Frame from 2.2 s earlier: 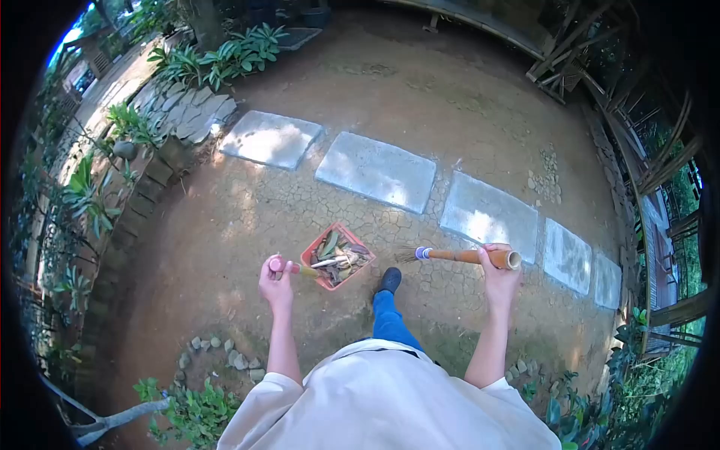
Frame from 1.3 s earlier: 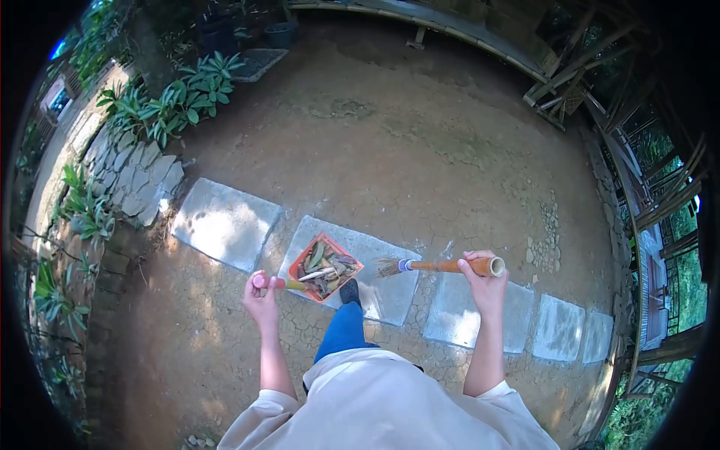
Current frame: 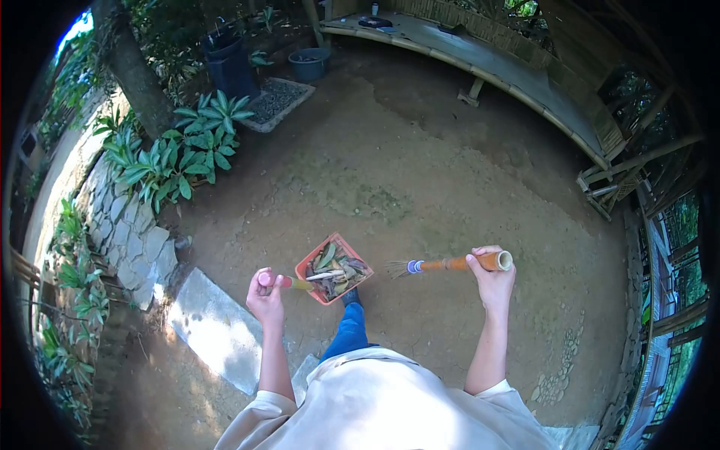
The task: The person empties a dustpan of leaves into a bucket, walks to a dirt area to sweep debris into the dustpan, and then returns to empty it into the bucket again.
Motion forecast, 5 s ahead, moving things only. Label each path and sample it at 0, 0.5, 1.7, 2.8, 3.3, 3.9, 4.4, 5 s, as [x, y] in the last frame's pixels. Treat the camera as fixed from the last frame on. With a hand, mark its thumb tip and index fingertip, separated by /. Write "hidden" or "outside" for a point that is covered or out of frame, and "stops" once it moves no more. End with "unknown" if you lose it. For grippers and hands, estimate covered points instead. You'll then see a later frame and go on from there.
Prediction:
orange long-handled dustpan: [331, 270] [319, 140] [312, 45] [312, 15] [307, 8] [305, 17] [306, 18] [304, 7]
bamboo-handled stick broom: [448, 264] [403, 133] [356, 33] [341, 6] [335, 4] [328, 4] stops
pile of dry leaves and twigs: [334, 271] [318, 107] [312, 23] outside outside [308, 6] [309, 8] outside
left hand: [280, 277]/[268, 269] [290, 146]/[283, 140] [294, 46]/[290, 46] [295, 14]/[292, 13] [299, 8]/[297, 7] [305, 20]/[306, 18] [305, 21]/[305, 19] [303, 11]/[304, 9]
right hand: [471, 259]/[478, 256] [422, 127]/[427, 125] [364, 29]/[366, 27] [344, 5]/[346, 4] [339, 3]/[341, 1] [332, 3]/[333, 1] stops

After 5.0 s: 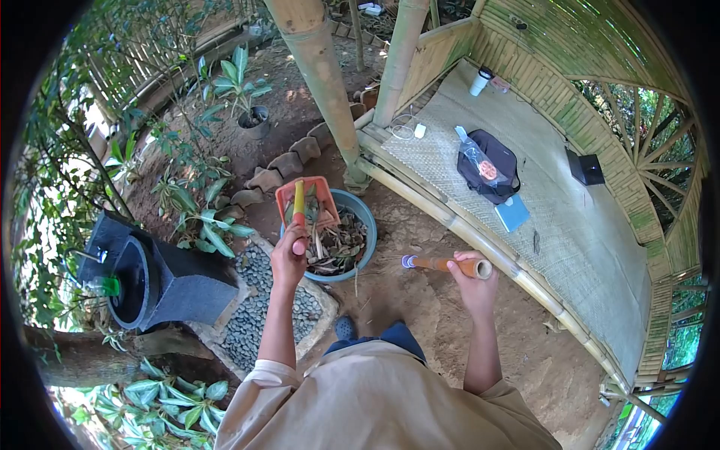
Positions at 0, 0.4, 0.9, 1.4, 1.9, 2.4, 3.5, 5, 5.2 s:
orange long-handled dustpan: [305, 204] [303, 194] [299, 190] [303, 193] [326, 242] [314, 213] [322, 215] outside outside
bamboo-handled stick broom: [435, 264] [431, 272] [426, 275] [429, 273] [425, 280] [426, 273] [432, 286] outside outside
pile of dry leaves and twigs: [325, 235] [331, 255] [331, 255] [331, 255] [331, 255] [331, 255] [331, 255] hidden hidden
left hand: [302, 245]/[304, 234] [300, 248]/[301, 241] [298, 252]/[298, 248] [301, 251]/[300, 245] [316, 275]/[315, 269] [308, 261]/[305, 255] [312, 243]/[308, 234] outside outside
right hand: [451, 263]/[459, 261] [449, 271]/[459, 267] [445, 274]/[455, 270] [447, 273]/[456, 269] [444, 276]/[452, 272] [444, 272]/[452, 268] [448, 289]/[457, 286] outside outside

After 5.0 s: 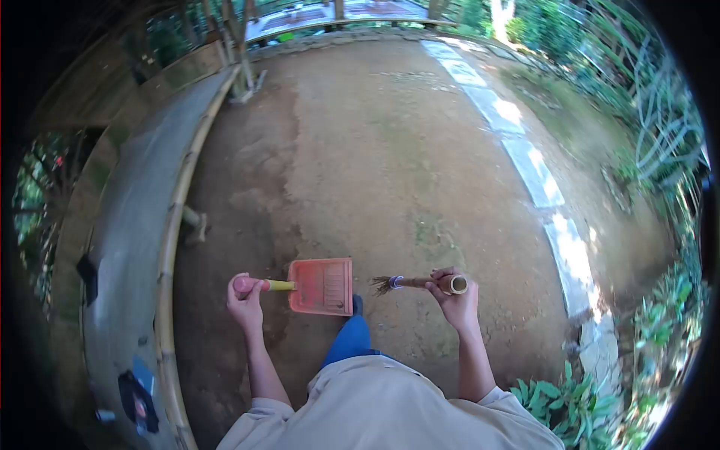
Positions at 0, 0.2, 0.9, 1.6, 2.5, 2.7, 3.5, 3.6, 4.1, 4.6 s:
orange long-handled dustpan: [317, 286] [358, 254] [482, 168] [571, 173] [614, 179] [619, 180] [641, 177] [642, 176] [646, 180] [657, 190]
bamboo-handled stick broom: [419, 282] [462, 264] [553, 193] [622, 206] [642, 199] [645, 200] [658, 197] [658, 196] [664, 196] [670, 206]
left hand: [260, 282]/[245, 275] [310, 235]/[296, 223] [462, 143]/[456, 134] [558, 144]/[558, 136] [607, 161]/[607, 157] [613, 164]/[614, 160] [637, 165]/[637, 161] [637, 166]/[637, 162] [644, 173]/[644, 170] [654, 182]/[654, 179]
right hand: [429, 283]/[437, 276] [474, 267]/[482, 263] [561, 203]/[567, 203] [623, 209]/[626, 210] [646, 204]/[648, 206] [648, 205]/[650, 206] [660, 199]/[662, 200] [661, 198]/[662, 199] [666, 199]/[667, 200] [672, 209]/[673, 210]

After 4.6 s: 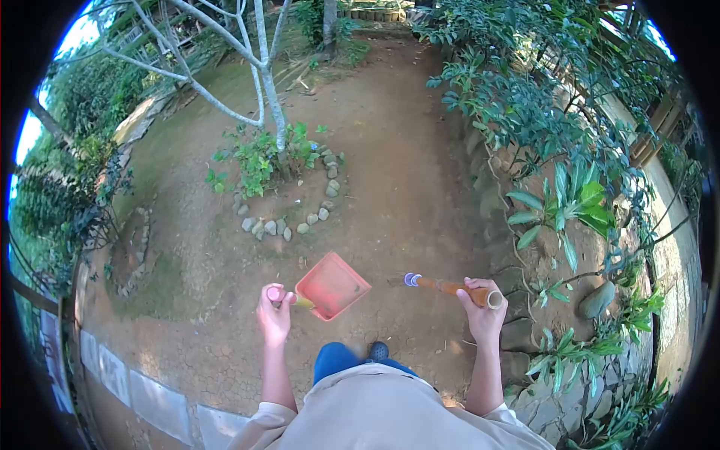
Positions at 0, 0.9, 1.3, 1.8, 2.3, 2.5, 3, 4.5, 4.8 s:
orange long-handled dustpan: [330, 288] [349, 119] [357, 91] [355, 65] [334, 58] [327, 54] [320, 47] [303, 54] [305, 54]
bamboo-handled stick broom: [443, 286] [400, 95] [398, 72] [394, 51] [368, 38] [358, 31] [340, 30] [324, 30] [328, 32]
left hand: [290, 296]/[279, 288] [331, 123]/[326, 118] [339, 92]/[335, 89] [340, 68]/[335, 66] [326, 61]/[322, 60] [322, 57]/[318, 55] [314, 49]/[310, 49] [304, 56]/[301, 56] [306, 56]/[304, 55]
right hand: [460, 293]/[470, 289] [410, 98]/[414, 91] [406, 75]/[409, 69] [399, 53]/[403, 50] [374, 36]/[376, 34] [364, 29]/[366, 27] [343, 30]/[344, 28] [329, 28]/[329, 27] [331, 32]/[331, 31]

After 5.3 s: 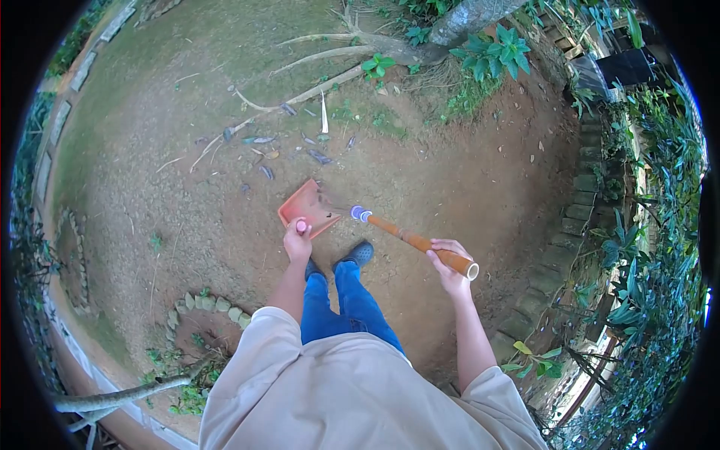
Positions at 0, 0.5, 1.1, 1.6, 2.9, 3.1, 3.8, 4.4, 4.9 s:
orange long-handled dustpan: [308, 210] [300, 212] [280, 219] [279, 221] [273, 223] [270, 225] [266, 227] [275, 218] [282, 217]
bamboo-handled stick broom: [401, 234] [398, 223] [358, 205] [371, 219] [361, 218] [352, 214] [341, 226] [364, 197] [348, 203]
left hand: [308, 227]/[303, 220] [289, 237]/[283, 232] [274, 243]/[266, 238] [273, 248]/[265, 243] [266, 252]/[259, 246] [264, 254]/[257, 248] [262, 252]/[255, 247] [270, 243]/[262, 237] [278, 236]/[271, 230]
right hand: [429, 253]/[434, 248] [422, 246]/[427, 241] [376, 236]/[380, 229] [401, 242]/[405, 236] [390, 239]/[394, 232] [382, 236]/[385, 229] [375, 242]/[379, 235] [393, 220]/[398, 214] [373, 217]/[375, 209]

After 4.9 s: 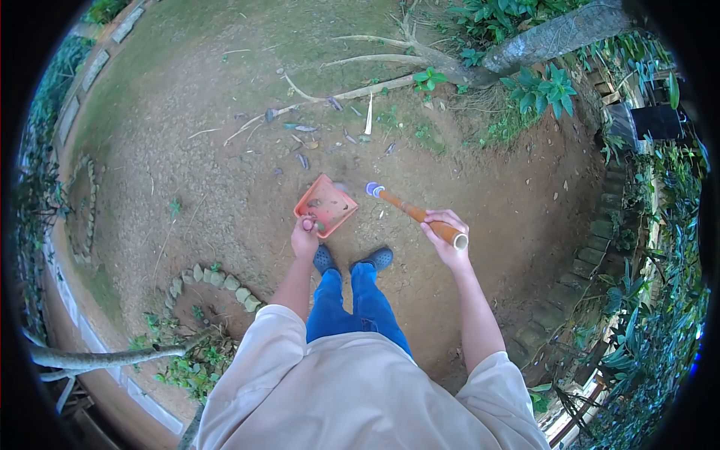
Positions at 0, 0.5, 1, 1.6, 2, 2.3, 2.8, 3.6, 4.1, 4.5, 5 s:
orange long-handled dustpan: [324, 208] [324, 209] [322, 207] [325, 211] [334, 208] [354, 187] [372, 165] stops
bamboo-handled stick broom: [405, 207] [427, 217] [411, 204] [431, 224] [458, 224] [474, 194] [464, 166] [490, 152] [466, 152] [486, 158] [484, 146]
left hand: [317, 225]/[310, 218] [313, 235]/[306, 227] [313, 231]/[306, 222] [315, 234]/[309, 225] [323, 223]/[318, 215] [340, 205]/[333, 198] [361, 188]/[354, 180] stops
right hand: [425, 225]/[429, 219] [452, 239]/[458, 234] [426, 227]/[431, 222] [459, 248]/[465, 243] [480, 250]/[486, 248] [491, 218]/[498, 215] [475, 191]/[479, 186] [505, 179]/[512, 172] [477, 177]/[482, 172] [508, 180]/[514, 176] [494, 168]/[500, 163]

